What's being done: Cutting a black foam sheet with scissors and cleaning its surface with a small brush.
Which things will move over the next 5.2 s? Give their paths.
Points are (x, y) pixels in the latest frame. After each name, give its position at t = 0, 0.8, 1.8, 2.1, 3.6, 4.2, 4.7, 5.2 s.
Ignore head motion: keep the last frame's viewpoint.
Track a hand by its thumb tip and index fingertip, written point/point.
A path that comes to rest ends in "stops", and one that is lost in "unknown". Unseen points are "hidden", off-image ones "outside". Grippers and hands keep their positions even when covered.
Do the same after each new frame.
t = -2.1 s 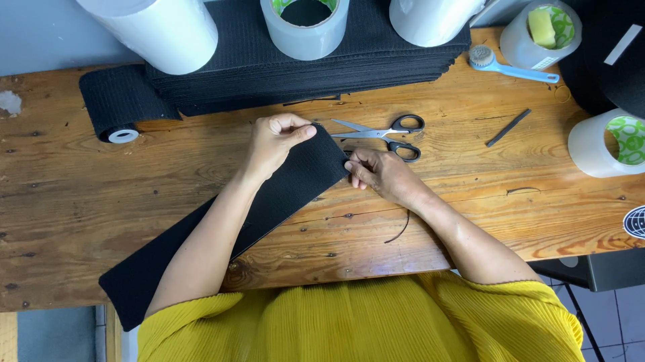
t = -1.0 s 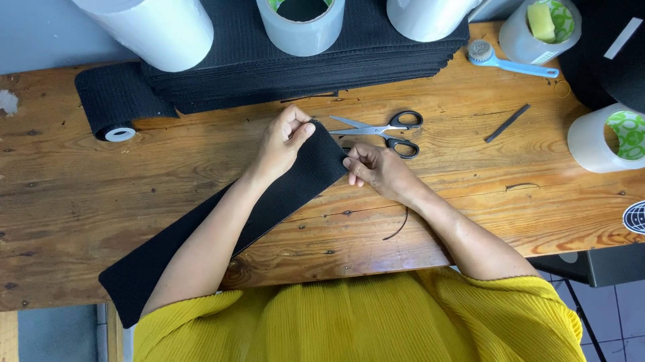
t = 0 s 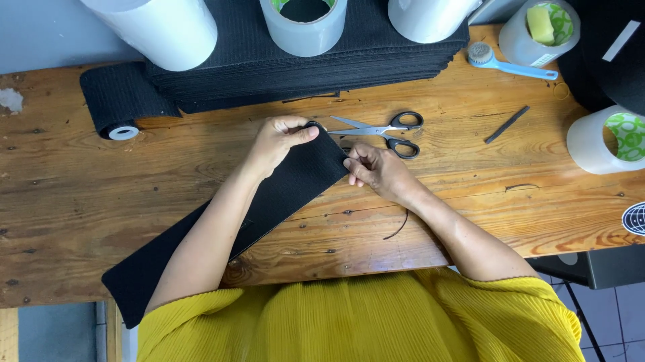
long black foam sheet: (237, 222) (234, 222) (235, 222) (235, 223) (239, 225) (239, 226) (250, 246) (238, 262)
left hand: (321, 130)/(320, 132) (316, 128)/(319, 125) (316, 123)/(318, 128) (317, 122)/(318, 123) (320, 125)/(313, 136) (313, 123)/(306, 133) (299, 123)/(296, 137) (300, 166)/(297, 155)
right hand: (346, 166)/(347, 172) (343, 168)/(343, 174) (344, 165)/(344, 170) (344, 164)/(344, 170) (356, 156)/(348, 173) (345, 164)/(344, 177) (337, 159)/(339, 172) (320, 161)/(323, 173)

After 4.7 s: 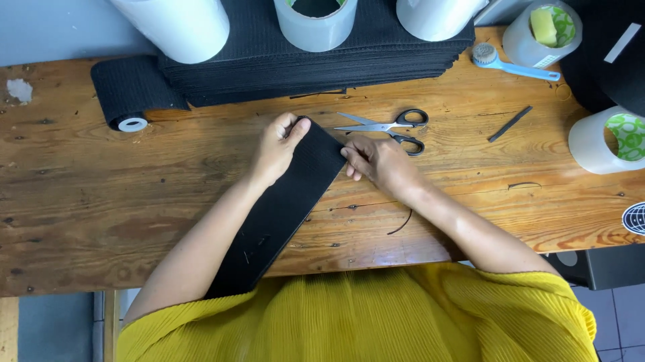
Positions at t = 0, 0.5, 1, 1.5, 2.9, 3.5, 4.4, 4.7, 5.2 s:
long black foam sheet: (257, 239) (245, 254) (242, 249) (241, 247) (242, 250) stops
left hand: (307, 119)/(303, 133) (308, 161)/(304, 151) (290, 156)/(286, 148) (291, 155)/(287, 147) stops
right hand: (345, 154)/(346, 167) (328, 156)/(330, 167) (319, 157)/(326, 137) (316, 153)/(317, 140) (320, 151)/(318, 148) (398, 132)/(393, 120) (328, 162)/(321, 148) (316, 157)/(312, 156) (314, 158)/(316, 161)

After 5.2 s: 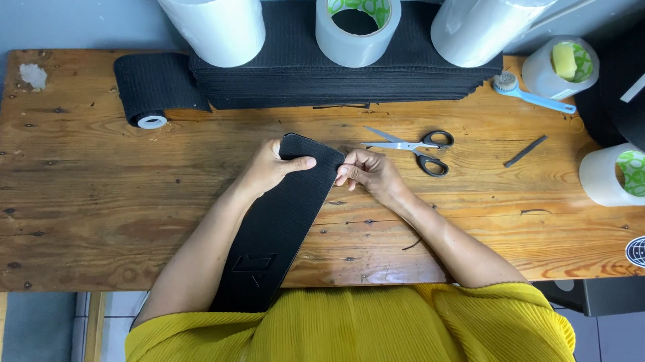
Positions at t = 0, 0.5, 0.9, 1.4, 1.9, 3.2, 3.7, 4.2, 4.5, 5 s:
right hand: (336, 169)/(338, 172) (335, 179)/(336, 181) (333, 177)/(336, 180) (339, 173)/(341, 177) (342, 171)/(343, 174) (304, 145)/(304, 139) (307, 142)/(305, 139) (306, 139)/(305, 135) (320, 137)/(318, 123) (361, 153)/(354, 150)

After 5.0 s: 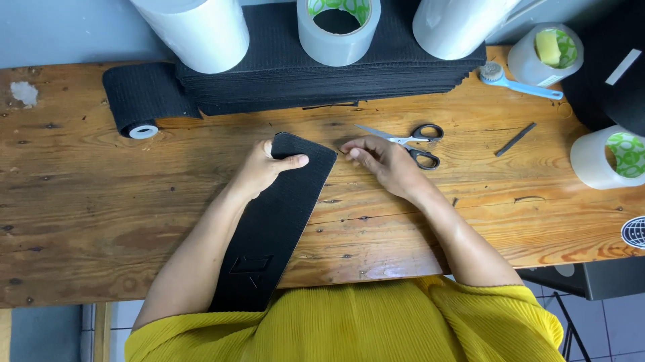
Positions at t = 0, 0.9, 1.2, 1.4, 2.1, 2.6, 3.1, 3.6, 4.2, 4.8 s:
black-handled scissors: (403, 141) (401, 140) (397, 140) (396, 137) (334, 163) (329, 164) stops
left hand: (308, 161)/(303, 157) (299, 157)/(294, 151) (295, 156)/(290, 149) (292, 154)/(287, 147) (282, 150)/(275, 143) (283, 151)/(278, 146) stops
right hand: (349, 151)/(343, 149) (428, 162)/(430, 143) (419, 158)/(425, 136) (420, 153)/(426, 141) (336, 188)/(339, 184) (331, 185)/(336, 187) (327, 184)/(335, 190) stops

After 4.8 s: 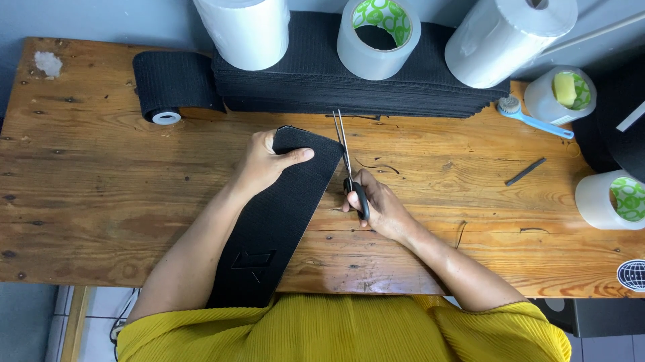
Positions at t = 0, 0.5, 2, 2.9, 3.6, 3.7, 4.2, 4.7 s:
black-handled scissors: (349, 171) (350, 171) (353, 173) (354, 173) (384, 168) (399, 160) (446, 151) (442, 156)
left hand: (311, 154)/(306, 150) (312, 155)/(308, 149) (315, 158)/(310, 153) (315, 158)/(310, 151) (317, 159)/(315, 150) (317, 160)/(317, 150) (317, 169)/(318, 160) (318, 168)/(318, 157)
right hand: (347, 192)/(351, 196) (346, 193)/(352, 194) (351, 199)/(360, 198) (350, 200)/(360, 202) (395, 197)/(402, 185) (408, 186)/(421, 172) (460, 166)/(463, 154) (414, 149)/(409, 144)

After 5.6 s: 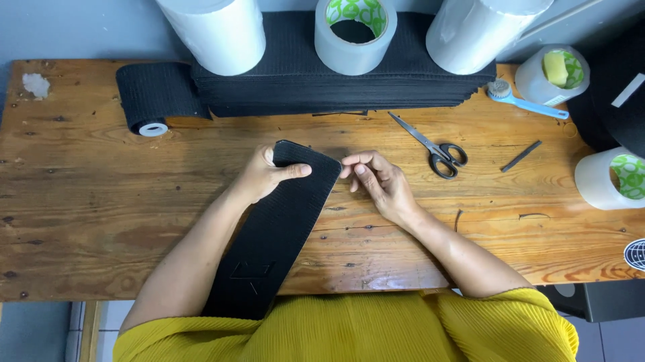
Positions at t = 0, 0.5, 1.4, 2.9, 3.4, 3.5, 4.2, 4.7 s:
long black foam sheet: (255, 266) (252, 268) (255, 271) (345, 141) (276, 152) (280, 151) (323, 189) (321, 170)
left hand: (314, 171)/(310, 163) (317, 173)/(312, 165) (331, 178)/(323, 174) (313, 147)/(305, 151) (264, 180)/(271, 175) (271, 187)/(274, 178) (327, 220)/(328, 184) (294, 174)/(287, 161)
right hand: (358, 166)/(343, 163) (351, 173)/(346, 172) (337, 180)/(334, 185) (508, 124)/(486, 99) (345, 205)/(337, 193) (344, 194)/(343, 197) (377, 168)/(379, 169) (381, 163)/(378, 158)

